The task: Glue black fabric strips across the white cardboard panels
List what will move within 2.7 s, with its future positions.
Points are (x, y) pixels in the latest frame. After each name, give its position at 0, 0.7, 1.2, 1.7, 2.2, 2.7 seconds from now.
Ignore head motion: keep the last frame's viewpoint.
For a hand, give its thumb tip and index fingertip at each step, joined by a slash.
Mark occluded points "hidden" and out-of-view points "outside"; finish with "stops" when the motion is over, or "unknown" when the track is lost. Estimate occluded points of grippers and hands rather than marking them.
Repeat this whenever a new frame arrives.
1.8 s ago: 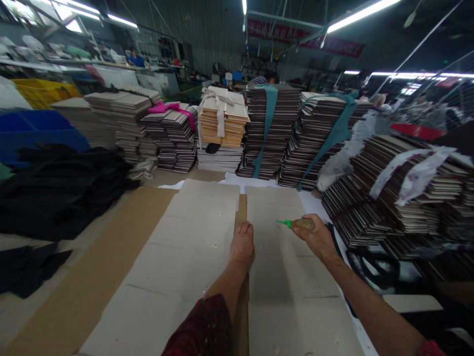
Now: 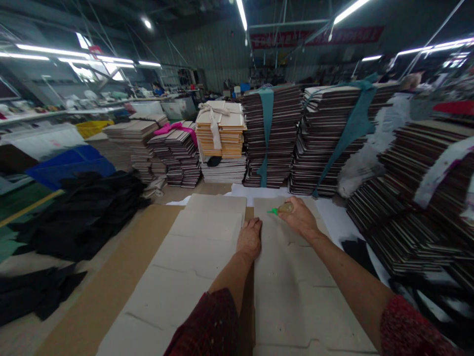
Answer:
glue bottle with green nozzle: (284, 209) (281, 206) (312, 197) (322, 209) (322, 204) (340, 208)
left hand: (264, 233)/(264, 223) (261, 232)/(264, 224) (255, 233)/(262, 223) stops
right hand: (281, 213)/(285, 204) (279, 210)/(280, 201) (305, 199)/(312, 194) (318, 212)/(322, 206) (320, 209)/(321, 202) (340, 206)/(341, 205)

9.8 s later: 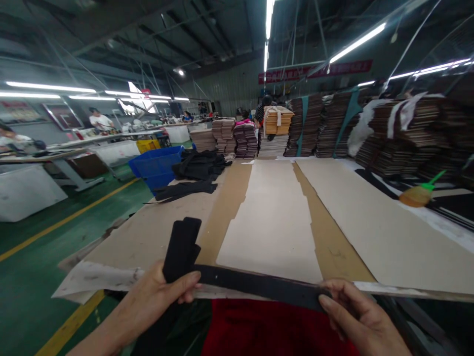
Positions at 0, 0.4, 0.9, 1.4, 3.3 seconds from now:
bunch of black fabric strips: (173, 277) (208, 244) (217, 239) (218, 236) (219, 231)
black fabric strip: (259, 286) (266, 247) (266, 241) stops
left hand: (203, 270)/(188, 287) (230, 237)/(224, 242) (233, 235)/(228, 238) (232, 235)/(226, 236) (229, 236)/(219, 247)
right hand: (321, 294)/(316, 291) (309, 250)/(310, 258) (305, 240)/(306, 248) (305, 242)/(305, 248) (306, 246)/(303, 242)

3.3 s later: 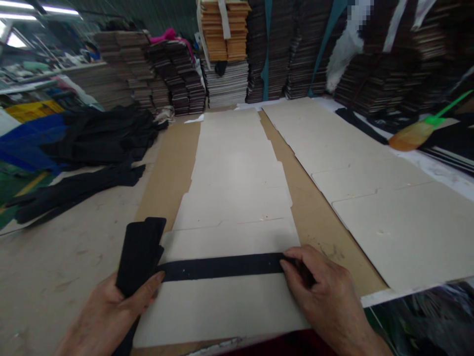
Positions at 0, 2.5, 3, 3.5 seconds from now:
bunch of black fabric strips: (136, 272) (138, 302) (136, 308) outside
black fabric strip: (224, 266) (231, 272) (235, 269) (237, 269)
white cardboard panel: (226, 280) (226, 280) (226, 280) (236, 281)
left hand: (158, 275)/(145, 297) (157, 284)/(164, 266) (157, 282)/(160, 267) (156, 304)/(175, 286)

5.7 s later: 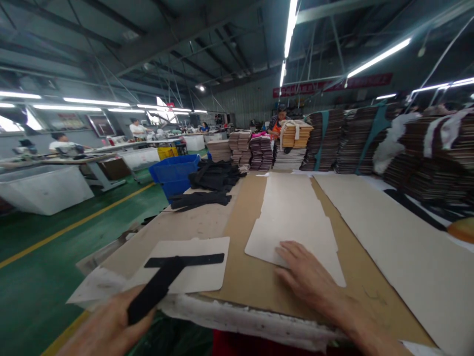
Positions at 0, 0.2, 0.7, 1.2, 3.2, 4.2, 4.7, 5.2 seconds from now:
bunch of black fabric strips: (148, 295) (245, 274) (258, 285) (265, 326) (223, 332) (244, 277) (244, 275) hidden
black fabric strip: hidden hidden hidden hidden (305, 354) (297, 279) (295, 278) (292, 278)
white cardboard panel: (293, 249) (291, 251) (296, 266) (299, 289) stops
left hand: (150, 308)/(159, 307) (236, 286)/(245, 274) (247, 309)/(249, 269) outside outside (255, 275)/(250, 275) (252, 273)/(246, 267) unknown
right hand: (282, 270)/(278, 253) (329, 267)/(331, 257) (344, 303)/(341, 285) (330, 330)/(322, 336) (372, 330)/(369, 339) (344, 282)/(343, 288) (344, 283)/(342, 286) (343, 284)/(340, 285)

